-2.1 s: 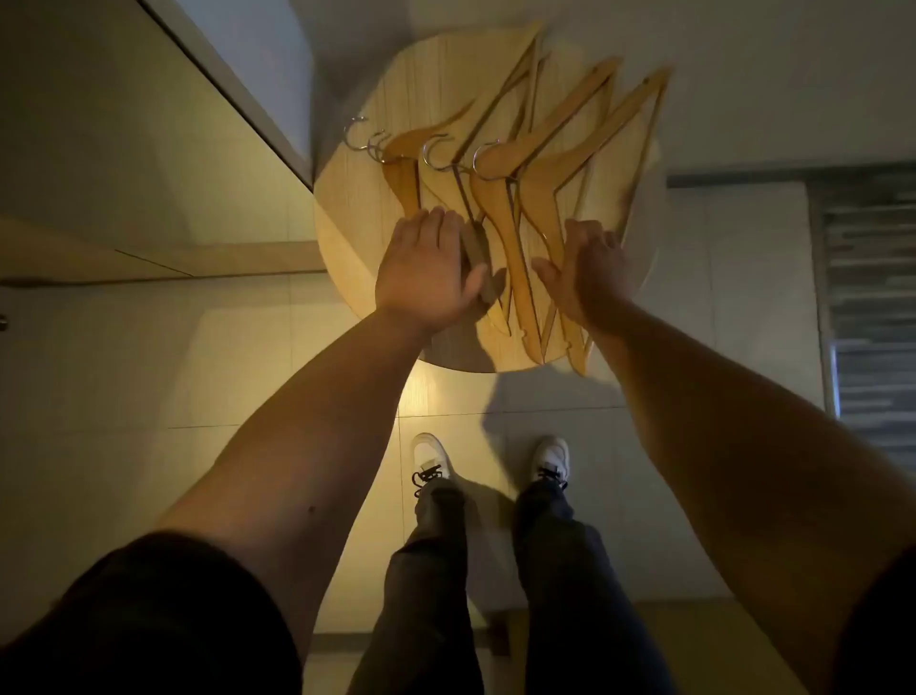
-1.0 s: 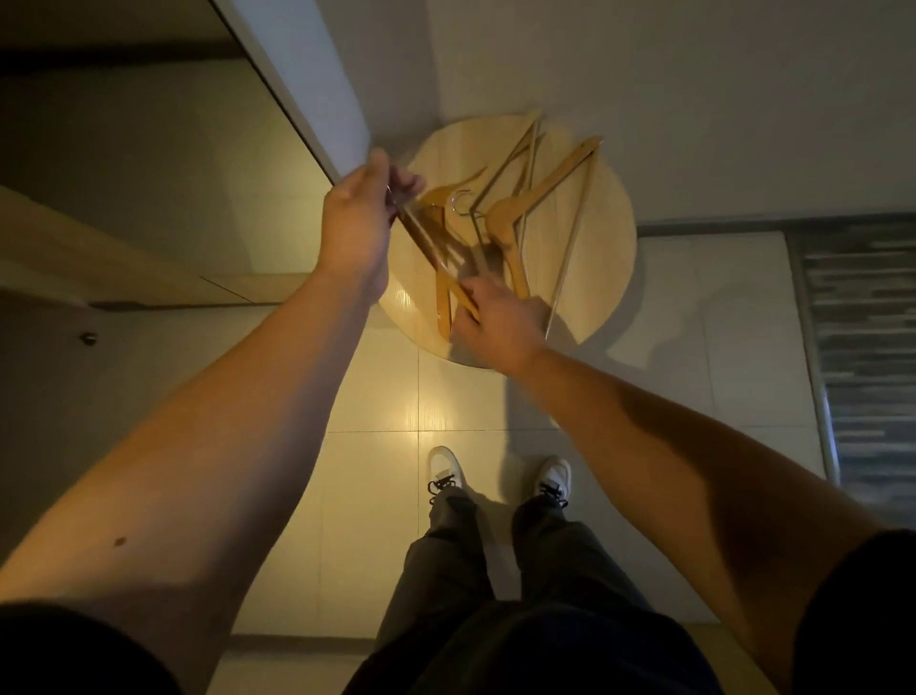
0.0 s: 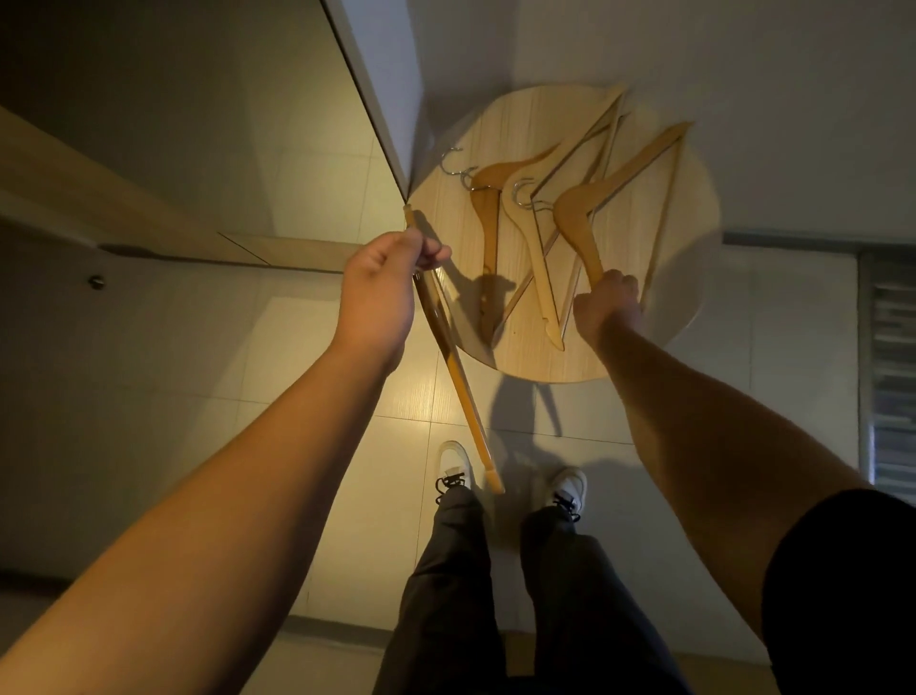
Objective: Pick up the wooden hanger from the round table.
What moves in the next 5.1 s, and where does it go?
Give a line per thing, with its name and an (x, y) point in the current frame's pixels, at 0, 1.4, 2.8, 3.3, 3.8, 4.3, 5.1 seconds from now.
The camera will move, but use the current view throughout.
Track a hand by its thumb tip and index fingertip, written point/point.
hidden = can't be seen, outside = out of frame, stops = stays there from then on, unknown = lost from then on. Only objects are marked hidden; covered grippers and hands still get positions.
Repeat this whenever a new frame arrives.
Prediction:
brown wooden hanger: (435, 318) (419, 280) (423, 280) (410, 280) (411, 295) (408, 287) (387, 398)
brown wooden hanger: (593, 218) (432, 276) (436, 273) (425, 269) (423, 286) (423, 274) (399, 383)
pale wooden hanger: (534, 203) (529, 199) (455, 263) (445, 258) (442, 283) (447, 267) (424, 358)
left hand: (415, 240)/(443, 249) (397, 203)/(425, 205) (391, 150)/(422, 148) (368, 139)/(398, 141) (386, 156)/(419, 173) (347, 173)/(370, 174) (307, 289)/(345, 292)
right hand: (579, 310)/(592, 299) (538, 297)/(552, 279) (493, 362)/(493, 335) (487, 371)/(490, 328) (459, 392)/(473, 336) (482, 378)/(484, 339) (489, 457)/(480, 409)

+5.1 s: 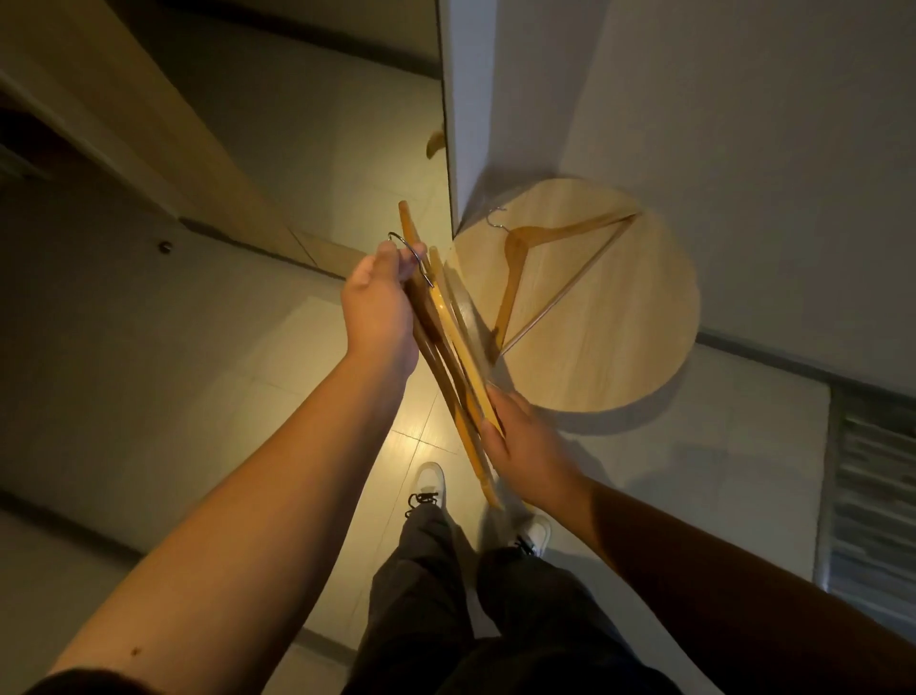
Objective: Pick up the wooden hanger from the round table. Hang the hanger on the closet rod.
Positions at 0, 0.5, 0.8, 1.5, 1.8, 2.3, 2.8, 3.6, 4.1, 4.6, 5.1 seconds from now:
brown wooden hanger: (425, 337) (388, 384) (374, 368) (353, 343) (355, 347) (355, 377) (307, 364) outside outside outside outside
brown wooden hanger: (435, 330) (396, 376) (380, 360) (360, 333) (363, 335) (362, 365) (316, 350) outside outside outside outside
pale wooden hanger: (452, 327) (409, 370) (390, 353) (371, 332) (373, 332) (370, 358) (331, 345) outside outside outside outside
brown wooden hanger: (528, 252) (528, 252) (528, 252) (528, 252) (525, 249) (509, 269) (358, 316) outside outside outside outside
left hand: (396, 251)/(421, 257) (366, 278)/(383, 283) (339, 277)/(356, 276) (316, 254)/(340, 264) (334, 277)/(348, 282) (333, 304)/(349, 317) (264, 261)/(278, 265) outside outside outside outside
right hand: (480, 417)/(480, 384) (455, 447)/(450, 406) (425, 438)/(427, 397) (418, 380)/(419, 385) (494, 305)/(511, 303) (500, 335)/(513, 330) (421, 387)/(421, 402) outside outside outside outside

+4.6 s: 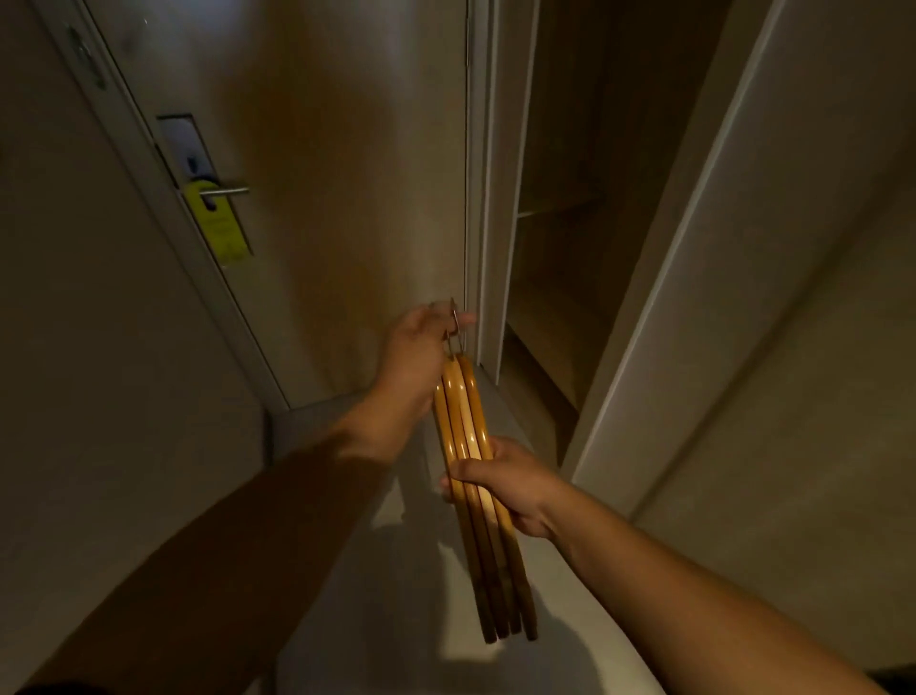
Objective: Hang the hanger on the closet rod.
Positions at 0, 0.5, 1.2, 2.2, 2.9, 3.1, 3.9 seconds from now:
brown wooden hanger: (444, 423) (411, 251) (508, 167) outside outside outside outside
brown wooden hanger: (457, 418) (420, 250) (516, 167) outside outside outside outside
pale wooden hanger: (468, 416) (428, 250) (522, 168) outside outside outside outside
brown wooden hanger: (478, 413) (430, 244) (531, 171) outside outside outside outside
left hand: (443, 303)/(461, 311) (430, 159)/(447, 164) (545, 92)/(556, 106) outside outside outside outside
right hand: (449, 475)/(448, 463) (405, 283)/(415, 276) (499, 188)/(503, 195) outside/(605, 7) outside outside outside

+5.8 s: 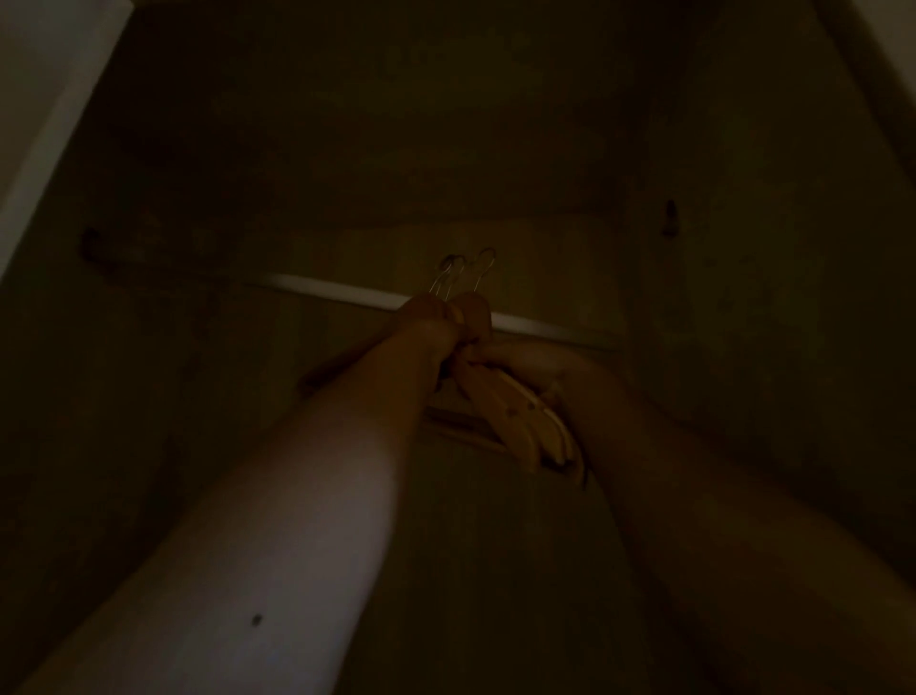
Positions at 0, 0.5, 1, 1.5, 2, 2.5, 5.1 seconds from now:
brown wooden hanger: (426, 330) (415, 343) (416, 342) (403, 349) (391, 354) (391, 348) hidden
brown wooden hanger: (442, 331) (431, 344) (429, 344) (417, 351) (405, 357) (403, 352) hidden
pale wooden hanger: (458, 332) (446, 345) (443, 347) (429, 354) (416, 361) (413, 354) hidden
brown wooden hanger: (475, 324) (464, 338) (459, 343) (443, 357) (430, 365) (425, 358) hidden
right hand: (464, 353)/(454, 354) (452, 370)/(441, 378) (450, 367)/(430, 382) (435, 374)/(429, 405) (492, 358)/(491, 372) (500, 334)/(498, 327) unknown

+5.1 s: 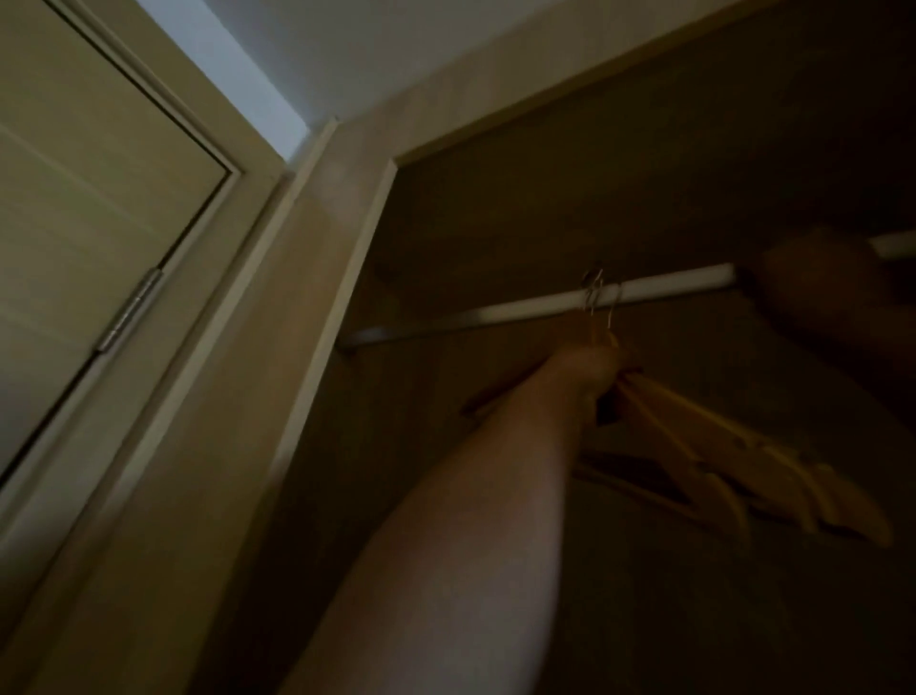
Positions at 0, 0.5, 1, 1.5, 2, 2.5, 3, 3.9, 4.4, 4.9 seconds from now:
brown wooden hanger: hidden hidden (571, 353) (599, 367) (602, 366) (588, 380) stops
brown wooden hanger: hidden hidden (585, 355) (613, 367) (616, 365) (602, 378) (599, 379) (595, 375) (608, 376) (604, 375)
pale wooden hanger: hidden hidden (598, 357) (626, 367) (631, 365) (617, 376) (616, 371) (612, 371) (628, 371) (629, 369)
brown wooden hanger: hidden hidden (620, 359) (656, 369) (665, 366) (651, 371) (649, 366) (628, 360) (698, 361) outside

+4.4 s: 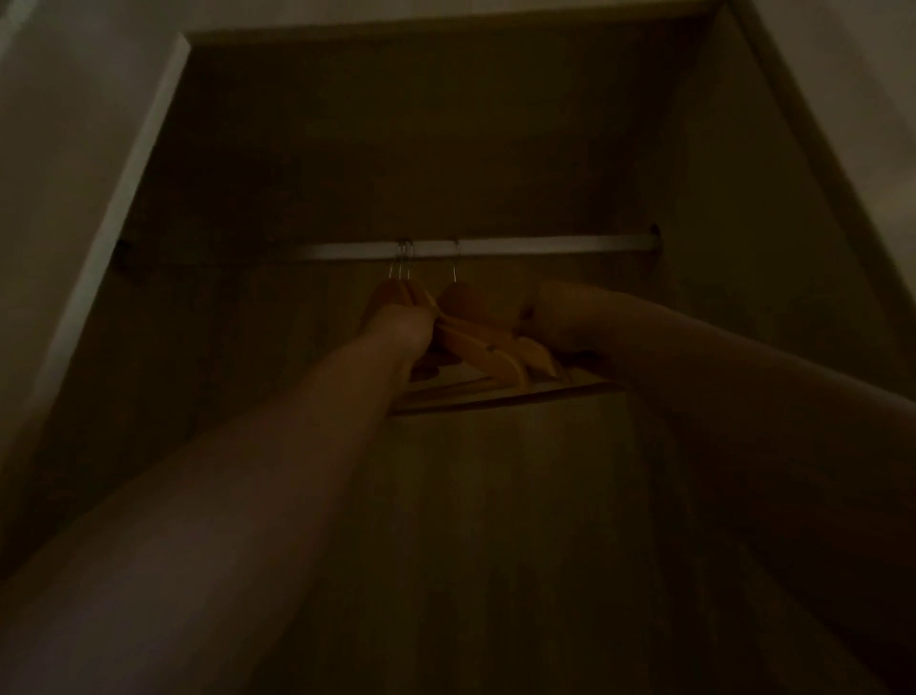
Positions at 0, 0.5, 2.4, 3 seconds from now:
pale wooden hanger: (425, 311) (426, 309) (525, 313) (538, 323)
brown wooden hanger: (465, 310) (606, 314) (598, 307) (598, 307)
left hand: (433, 308)/(443, 314) (419, 307)/(421, 307) (415, 303)/(418, 311) (411, 308)/(420, 311)
right hand: (509, 330)/(514, 348) (671, 335)/(678, 333) (622, 340)/(616, 341) (451, 303)/(463, 311)

